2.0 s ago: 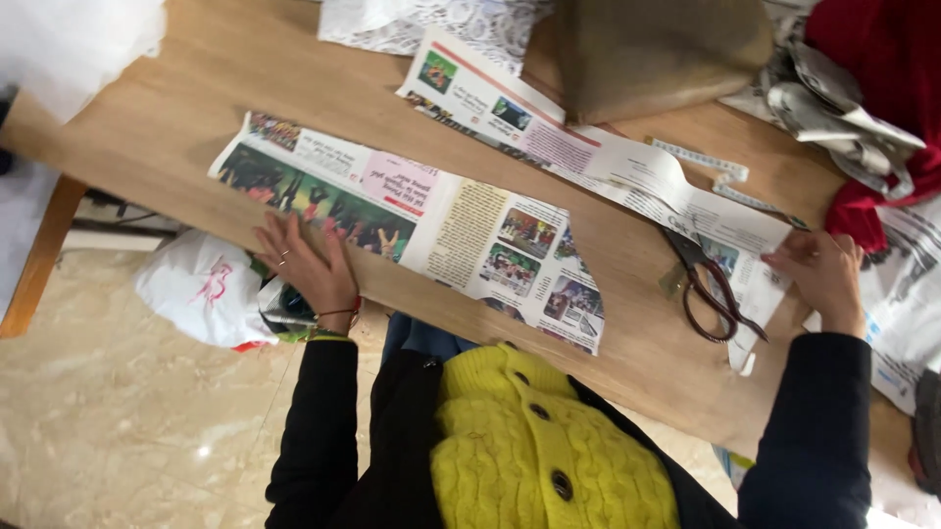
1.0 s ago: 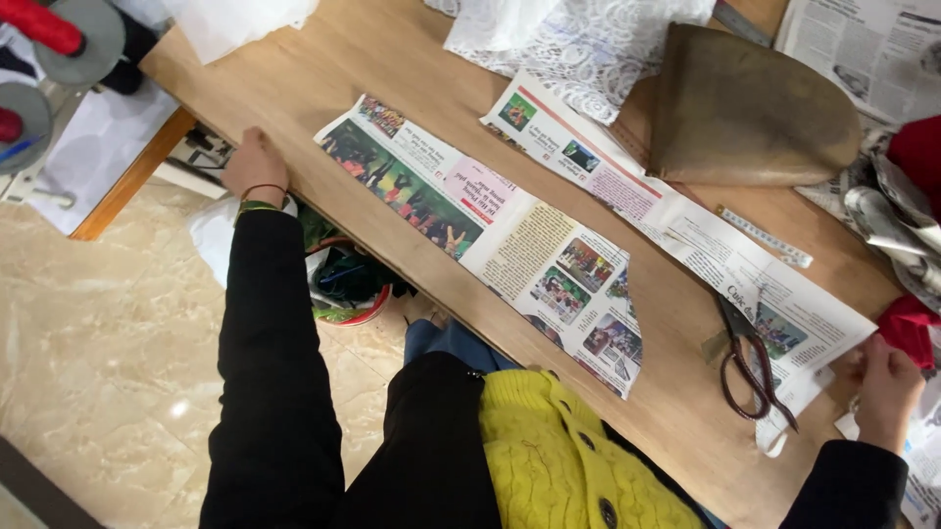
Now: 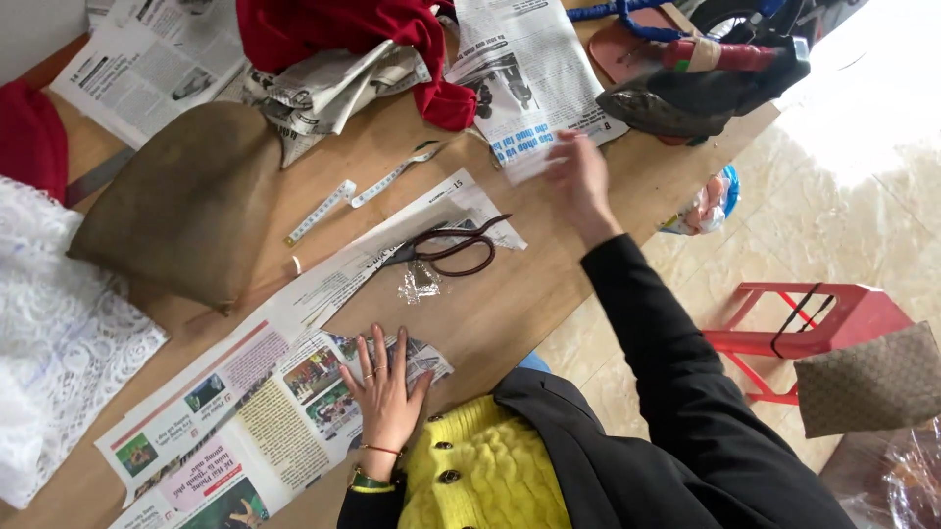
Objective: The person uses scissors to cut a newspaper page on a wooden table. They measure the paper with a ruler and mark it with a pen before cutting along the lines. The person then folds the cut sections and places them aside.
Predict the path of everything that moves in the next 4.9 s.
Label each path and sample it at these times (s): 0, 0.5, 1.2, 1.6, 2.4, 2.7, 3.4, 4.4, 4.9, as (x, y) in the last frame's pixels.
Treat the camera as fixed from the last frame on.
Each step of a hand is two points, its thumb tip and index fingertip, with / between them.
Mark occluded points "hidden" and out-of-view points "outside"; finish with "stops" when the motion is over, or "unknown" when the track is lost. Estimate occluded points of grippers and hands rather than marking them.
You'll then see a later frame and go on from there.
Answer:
tapered newspaper pattern piece: (253, 448) (299, 401) (319, 386) (324, 390) (324, 381) (324, 381) (324, 381) (312, 459) (304, 455)
long newspaper offcut strip: (294, 316) (294, 316) (294, 316) (294, 316) (294, 316) (294, 316) (300, 281) (256, 315) (256, 315)
clear ruler with red markings: (279, 279) (644, 135) (384, 145) (402, 175) (371, 301) (281, 476) (288, 483) (304, 426) (302, 420)
black pen: hidden hidden hidden hidden (237, 426) (237, 426) (242, 324) (311, 418) (297, 419)
left hand: (433, 374)/(401, 331) (480, 343)/(453, 292) (471, 316)/(460, 279) (457, 324)/(440, 285) (367, 388)/(322, 352) (210, 508)/(220, 478) outside/(167, 524) outside outside
right hand: (575, 138)/(559, 137) (863, 189)/(840, 171) (652, 203)/(640, 191) (636, 198)/(622, 190) (583, 209)/(567, 205) (436, 280)/(428, 256) (268, 316)/(250, 314) (324, 434)/(289, 428) (304, 435)/(281, 422)

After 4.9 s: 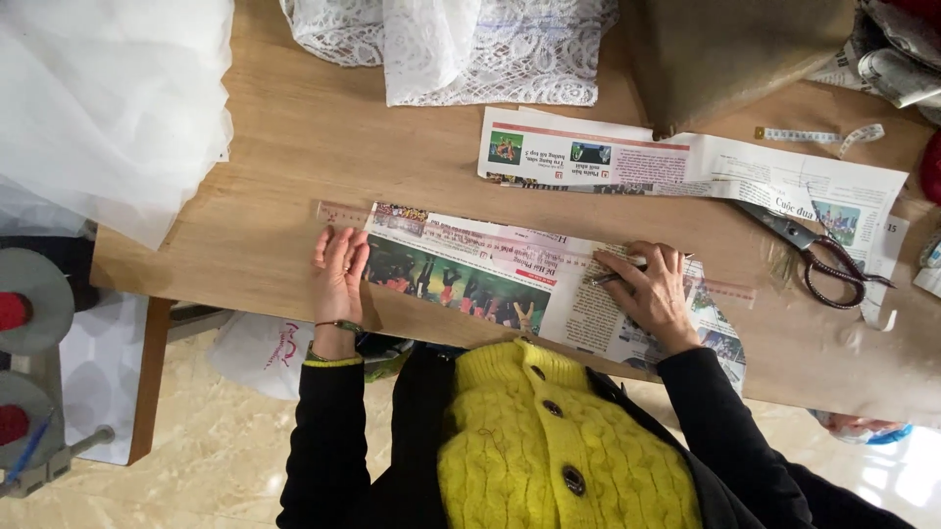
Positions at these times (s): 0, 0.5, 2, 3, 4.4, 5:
black pen: (632, 270) (656, 308) (671, 318) (726, 312) (625, 301) (613, 298)
left hand: (348, 236)/(337, 230) (442, 261)/(408, 221) (443, 262)/(405, 223) (481, 245)/(408, 221) (487, 240)/(407, 217) (486, 239)/(408, 217)
right hand: (603, 281)/(601, 255) (642, 293)/(653, 275) (659, 302)/(676, 282) (689, 315)/(723, 289) (635, 282)/(619, 268) (587, 312)/(594, 285)

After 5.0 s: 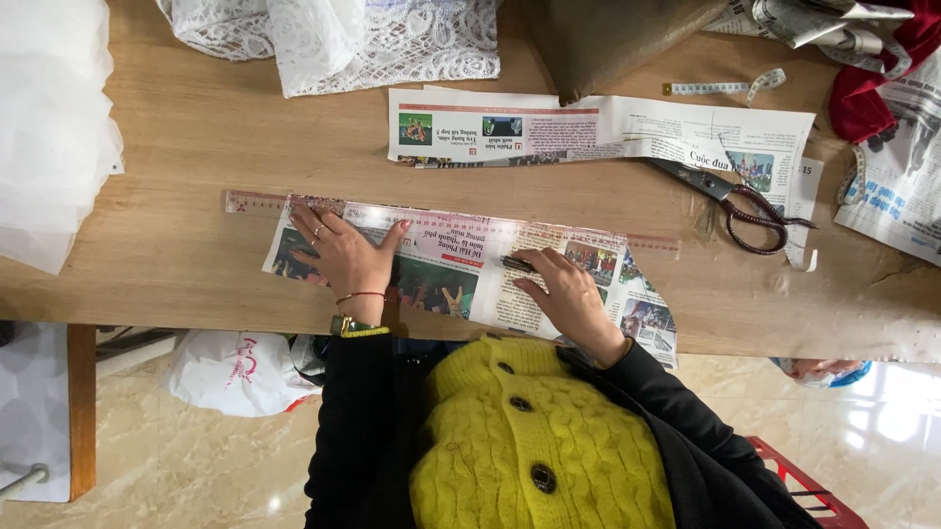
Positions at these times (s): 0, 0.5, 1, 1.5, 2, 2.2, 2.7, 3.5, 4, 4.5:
tapered newspaper pattern piece: (485, 270) (485, 269) (481, 269) (480, 274) (481, 279) (478, 288) (483, 285) (484, 269) (498, 266) (487, 295)
clear ruler with red markings: (453, 225) (453, 226) (456, 228) (449, 225) (455, 228) (451, 229) (430, 235) (427, 220) (442, 220) (448, 234)
black pen: (532, 267) (535, 284) (513, 223) (455, 196) (398, 177) (351, 173) (311, 181) (308, 179) (337, 173) (336, 190)
left hand: (405, 223)/(321, 209) (404, 225)/(321, 210) (405, 225)/(324, 212) (404, 226)/(322, 214) (408, 226)/(326, 213) (408, 226)/(327, 213) (410, 228)/(328, 203) (422, 212)/(330, 194) (426, 209)/(327, 192) (415, 231)/(327, 208)
right hand: (510, 285)/(516, 258) (516, 306)/(533, 280) (548, 160)/(533, 220) (490, 132)/(475, 182) (429, 116)/(395, 155) (347, 147)/(341, 160) (290, 189)/(295, 184) (286, 181)/(303, 182) (317, 178)/(335, 182) (319, 200)/(323, 195)

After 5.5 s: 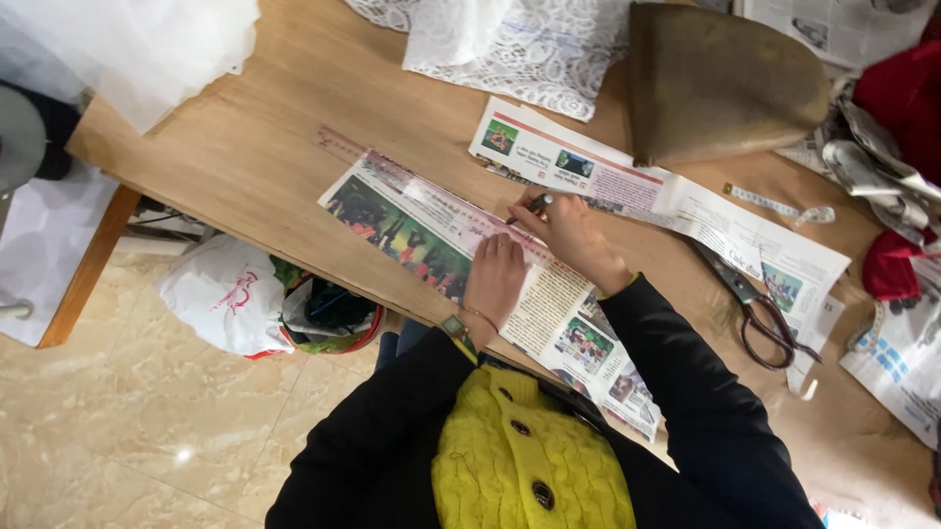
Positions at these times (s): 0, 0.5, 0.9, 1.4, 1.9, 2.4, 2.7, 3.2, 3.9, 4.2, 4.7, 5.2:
tapered newspaper pattern piece: (500, 279) (506, 283) (506, 280) (508, 280) (505, 282) (505, 281) (506, 279) (507, 285) (512, 291) (513, 307) (522, 301) (518, 299)
clear ruler with red markings: (482, 228) (479, 220) (476, 218) (480, 219) (478, 217) (477, 218) (476, 219) (481, 222) (629, 183) stops
black pen: (531, 209) (624, 257) (638, 273) (689, 304) (643, 275) (670, 294) (662, 285) (664, 306) (800, 237) (837, 217) stops
large scissors with dark red handles: (750, 298) (750, 298) (750, 298) (750, 298) (750, 298) (750, 298) (750, 298) (750, 298) (750, 298) (747, 300) (767, 354) (773, 387)
left hand: (523, 265)/(516, 247) (561, 304)/(544, 257) (600, 332)/(598, 287) (592, 325)/(599, 289) (592, 323)/(599, 287) (593, 323)/(599, 287) (589, 324)/(598, 288) (588, 325)/(600, 287) (595, 336)/(592, 289) (594, 332)/(581, 292) (602, 335)/(587, 291) (590, 331)/(612, 305)
right hand: (509, 214)/(517, 215) (602, 257)/(610, 261) (624, 271)/(630, 276) (680, 303)/(681, 307) (631, 280)/(635, 286) (659, 298)/(666, 304) (653, 292)/(658, 297) (654, 319)/(655, 296) (770, 260)/(800, 231) (764, 343)/(776, 297) (797, 376)/(770, 364) (831, 390)/(781, 419)

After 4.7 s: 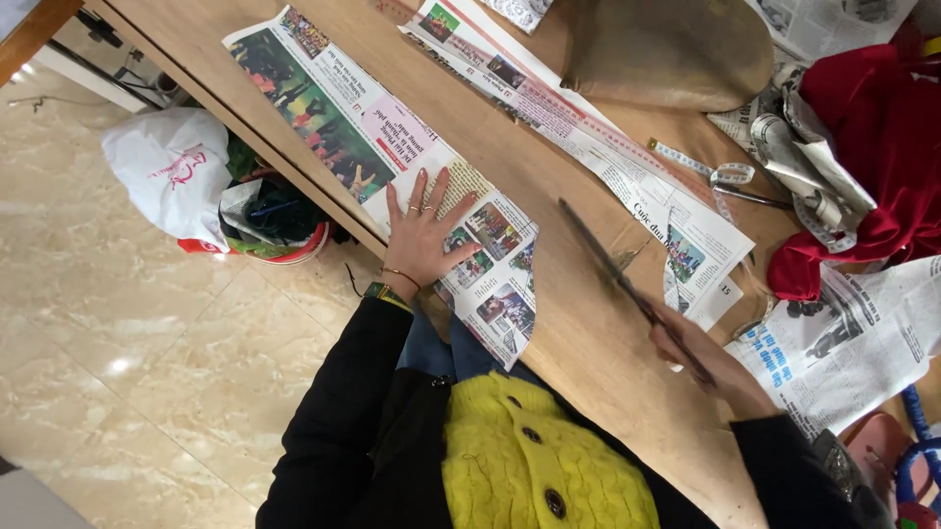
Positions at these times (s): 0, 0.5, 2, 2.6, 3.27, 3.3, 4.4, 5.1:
large scissors with dark red handles: (635, 298) (622, 318) (604, 285) (603, 283) (586, 268) (585, 267) (544, 237) (525, 219)
left hand: (484, 245)/(478, 195) (476, 244)/(502, 218) (473, 245)/(500, 216) (476, 243)/(484, 196) (476, 245)/(473, 192) (476, 245)/(473, 192) (475, 247)/(465, 186) (476, 246)/(463, 183)
right hand: (655, 322)/(640, 317) (670, 324)/(627, 361) (611, 305)/(601, 278) (604, 298)/(600, 273) (588, 285)/(586, 259) (588, 285)/(586, 259) (547, 250)/(542, 227) (525, 237)/(522, 213)

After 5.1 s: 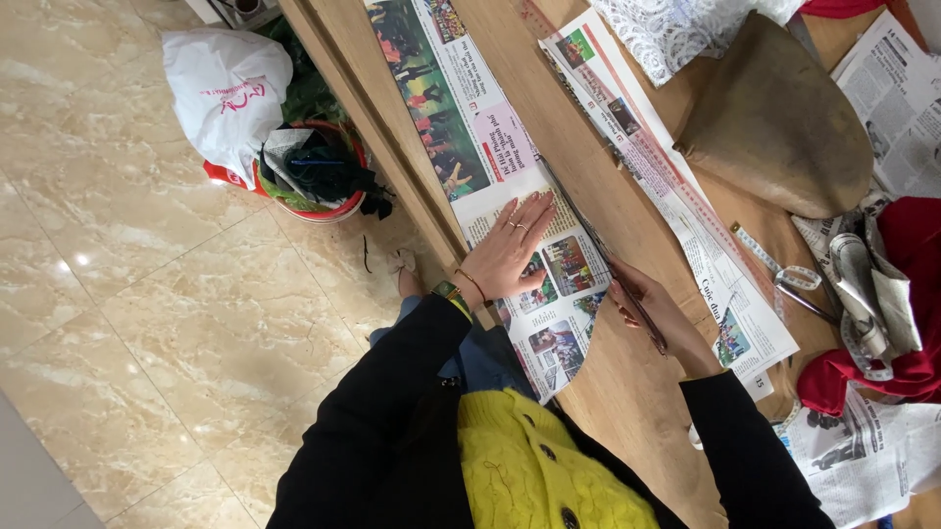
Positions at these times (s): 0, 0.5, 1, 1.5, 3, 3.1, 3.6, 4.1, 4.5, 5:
large scissors with dark red handles: (609, 264) (604, 261) (593, 250) (578, 229) (571, 211) (571, 209) (563, 190) (555, 170) (548, 153) (557, 165)
left hand: (545, 273)/(557, 210) (543, 274)/(556, 210) (541, 274)/(553, 211) (540, 274)/(552, 212) (479, 99)/(484, 69) (479, 99)/(483, 68) (480, 97)/(482, 60) (480, 96)/(472, 47) stops
right hand: (606, 282)/(602, 256) (600, 277)/(597, 251) (587, 266)/(589, 240) (571, 244)/(572, 217) (564, 221)/(566, 202) (566, 220)/(568, 203) (559, 202)/(563, 183) (551, 184)/(558, 166) (543, 165)/(550, 148) (549, 175)/(557, 157)

